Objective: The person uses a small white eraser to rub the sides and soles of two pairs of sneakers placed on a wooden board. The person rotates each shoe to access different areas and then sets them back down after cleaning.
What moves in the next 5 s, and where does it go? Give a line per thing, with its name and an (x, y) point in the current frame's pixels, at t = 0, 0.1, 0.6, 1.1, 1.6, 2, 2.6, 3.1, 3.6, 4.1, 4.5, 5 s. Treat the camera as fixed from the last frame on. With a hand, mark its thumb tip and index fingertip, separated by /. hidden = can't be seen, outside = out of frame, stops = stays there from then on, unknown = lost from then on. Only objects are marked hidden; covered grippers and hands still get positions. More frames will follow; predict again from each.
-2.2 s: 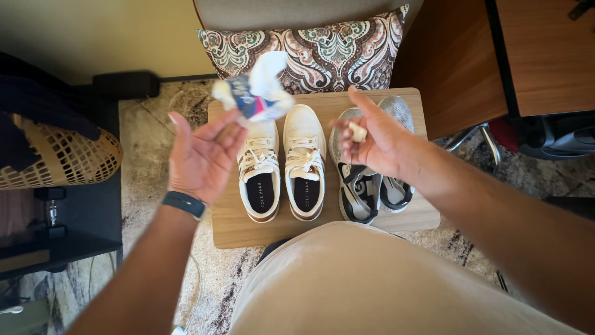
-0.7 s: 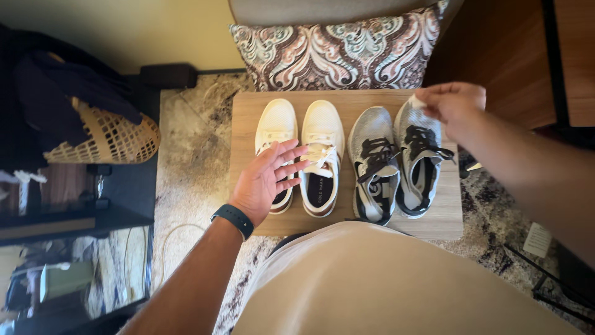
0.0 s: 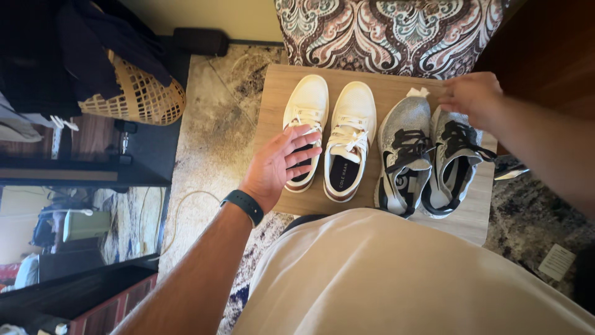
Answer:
white sneaker: (304, 126) (304, 126) (304, 126) (300, 101) (299, 56) (298, 59) (305, 59) stops
white sneaker: (350, 140) (350, 140) (350, 140) (324, 136) (290, 98) (291, 101) (299, 101) stops
grey sneaker with black laces: (404, 156) (404, 156) (404, 156) (404, 156) (404, 156) (404, 156) (402, 147) (417, 156) (428, 146) (399, 148) (304, 156) (314, 162)
grey sneaker with black laces: (452, 160) (452, 160) (452, 160) (452, 160) (452, 160) (452, 160) (452, 160) (462, 168) (466, 171) (408, 189) (291, 192) (300, 205)
left hand: (286, 133)/(307, 132) (290, 138)/(303, 138) (339, 165)/(307, 164) (292, 129)/(294, 125) (266, 72)/(275, 66) (266, 77)/(274, 71) (396, 172)/(375, 188) (375, 177)/(364, 183) (420, 186)/(393, 180) (358, 163)/(360, 159) (263, 157)/(265, 155) (265, 169)/(273, 154)
right hand: (448, 85)/(443, 85) (449, 94)/(447, 89) (431, 173)/(430, 168) (446, 192)/(443, 184) (444, 204)/(441, 197) (450, 196)/(446, 188) (395, 199)/(429, 161) (403, 229)/(416, 197) (445, 214)/(438, 200) (475, 224)/(470, 216) (459, 215)/(454, 207) (453, 227)/(448, 219)

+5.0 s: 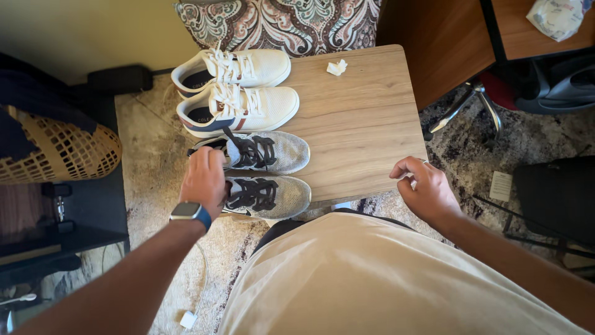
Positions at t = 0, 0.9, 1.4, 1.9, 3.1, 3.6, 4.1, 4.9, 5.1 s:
grey sneaker with black laces: (256, 196) (310, 167) (359, 125) (350, 136) (353, 130) (334, 127) (318, 154) (312, 155) (324, 156)
left hand: (220, 178)/(224, 161) (267, 172)/(273, 155) (334, 135)/(331, 131) (322, 145)/(326, 132) (311, 118)/(282, 79) (245, 120)/(258, 92) (185, 144)/(209, 104) (172, 137)/(199, 102) (192, 132)/(215, 104)
right hand: (403, 180)/(397, 174) (402, 167)/(397, 159) (361, 159)/(366, 127) (359, 139)/(355, 129) (385, 158)/(377, 142) (459, 107)/(449, 74) (512, 141)/(481, 133) (496, 146)/(443, 111) (467, 163)/(437, 115)

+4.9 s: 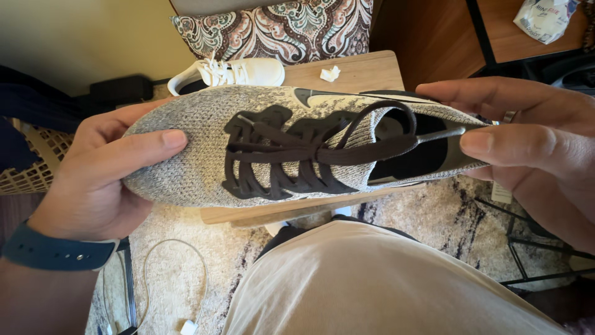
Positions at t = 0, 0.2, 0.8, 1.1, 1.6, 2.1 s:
grey sneaker with black laces: (297, 144) (309, 143) (343, 133) (336, 131) (335, 134) (334, 139)
left hand: (172, 136)/(197, 104) (190, 132)/(212, 106) (345, 149)/(328, 115) (341, 147)/(332, 122) (332, 142)/(333, 130) (336, 144)/(332, 137)
right hand: (474, 135)/(428, 106) (452, 155)/(425, 111) (366, 166)/(365, 160) (351, 167)/(359, 159) (345, 133)/(354, 130) (345, 119)/(342, 123)

